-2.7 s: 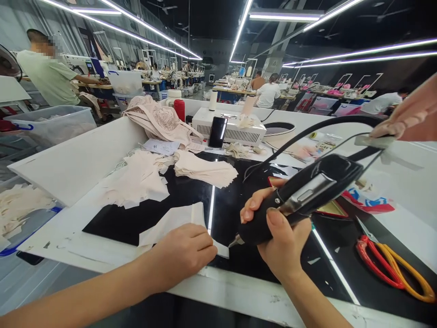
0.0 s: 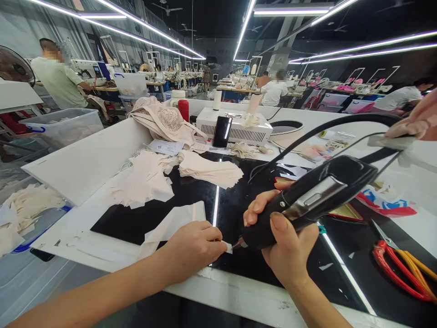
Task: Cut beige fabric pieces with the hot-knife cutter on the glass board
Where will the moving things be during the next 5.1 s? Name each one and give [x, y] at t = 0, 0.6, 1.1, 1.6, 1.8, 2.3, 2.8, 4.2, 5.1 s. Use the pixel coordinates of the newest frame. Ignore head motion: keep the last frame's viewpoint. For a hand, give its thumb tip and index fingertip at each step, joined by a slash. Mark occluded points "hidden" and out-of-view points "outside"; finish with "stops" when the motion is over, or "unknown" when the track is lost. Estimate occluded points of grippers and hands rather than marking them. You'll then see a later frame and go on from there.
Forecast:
black hot-knife cutter: [309, 200] [307, 195] [311, 204] [310, 203] [309, 209] [273, 192] [278, 193] [292, 209] [295, 209]
left hand: [222, 244]/[224, 251] [218, 244]/[225, 250] [220, 244]/[225, 251] [210, 240]/[214, 247] [211, 242]/[212, 247] [212, 240]/[213, 247] [211, 239]/[213, 248] [211, 240]/[211, 248] [211, 242]/[226, 246]
right hand: [270, 209]/[278, 190] [267, 203]/[277, 186] [270, 211]/[280, 192] [270, 212]/[279, 193] [269, 213]/[278, 193] [245, 195]/[259, 178] [249, 195]/[262, 179] [261, 211]/[272, 191] [260, 212]/[273, 192]

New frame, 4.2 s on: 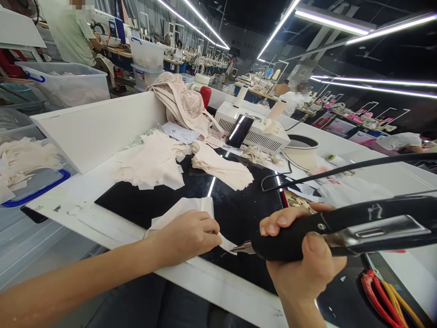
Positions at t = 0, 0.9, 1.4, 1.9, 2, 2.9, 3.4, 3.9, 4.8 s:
black hot-knife cutter: [345, 233] [349, 234] [351, 233] [348, 232] [345, 230] [329, 200] [310, 194] [294, 186] [303, 196]
beige fabric piece: [190, 214] [190, 214] [189, 214] [189, 214] [189, 213] [194, 244] [191, 240] stops
left hand: [216, 237]/[214, 244] [215, 238]/[230, 246] [217, 239]/[227, 242] [216, 239]/[226, 243] [216, 239]/[227, 243] [209, 231]/[214, 231] [214, 237]/[222, 226] [212, 234]/[213, 223] [213, 233]/[215, 225]
right hand: [306, 227]/[314, 208] [304, 227]/[316, 209] [303, 223]/[317, 207] [300, 221]/[315, 208] [298, 219]/[314, 207] [293, 195]/[303, 185] [281, 188]/[286, 186] [266, 185]/[273, 178] [268, 192]/[280, 186]

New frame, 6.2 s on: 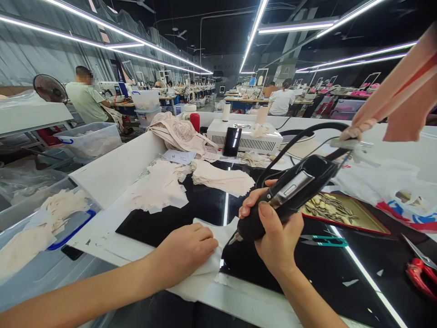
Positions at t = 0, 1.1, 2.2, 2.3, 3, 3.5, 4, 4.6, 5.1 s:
black hot-knife cutter: [287, 196] [293, 196] [311, 210] [313, 211] [268, 179] [254, 176] [263, 179] [277, 182] [273, 185]
left hand: [210, 248]/[212, 251] [203, 248]/[215, 252] [208, 226]/[216, 230] [208, 227]/[216, 231] [204, 230]/[215, 233] [207, 231]/[215, 233] [206, 231]/[215, 234] [207, 230]/[216, 232] [212, 240]/[220, 245]
right hand: [255, 198]/[266, 187] [258, 197]/[271, 185] [273, 212]/[284, 197] [273, 212]/[285, 197] [244, 182]/[257, 173] [230, 179]/[244, 173] [236, 181]/[249, 173] [247, 185]/[261, 179] [245, 188]/[257, 178]

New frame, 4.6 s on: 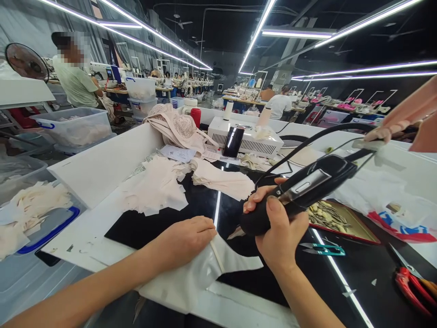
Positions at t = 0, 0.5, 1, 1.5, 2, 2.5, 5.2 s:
black hot-knife cutter: [297, 193] [292, 195] [285, 198] [302, 205] [344, 224] [340, 218] hidden
beige fabric piece: [199, 269] [202, 271] [202, 272] [202, 271] [213, 261] [212, 260] [221, 174]
left hand: [208, 236]/[217, 238] [213, 247]/[221, 252] [212, 248]/[220, 253] [212, 249]/[220, 251] [231, 260]/[235, 265] [228, 263]/[234, 266] [212, 153]/[207, 152]
right hand: [264, 193]/[275, 187] [260, 196]/[271, 185] [255, 199]/[267, 188] [269, 204]/[280, 193] [297, 223]/[310, 208] [295, 218]/[306, 205] [240, 167]/[240, 168]

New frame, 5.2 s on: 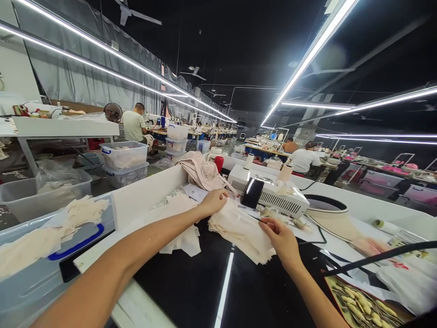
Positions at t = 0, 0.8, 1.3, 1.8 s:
left hand: [232, 199]/[228, 197] [185, 206]/[182, 201] [176, 208]/[173, 203] [175, 208]/[172, 204]
right hand: [260, 221]/[260, 222] [240, 237]/[236, 237] [215, 268]/[209, 270] [206, 288]/[200, 294]

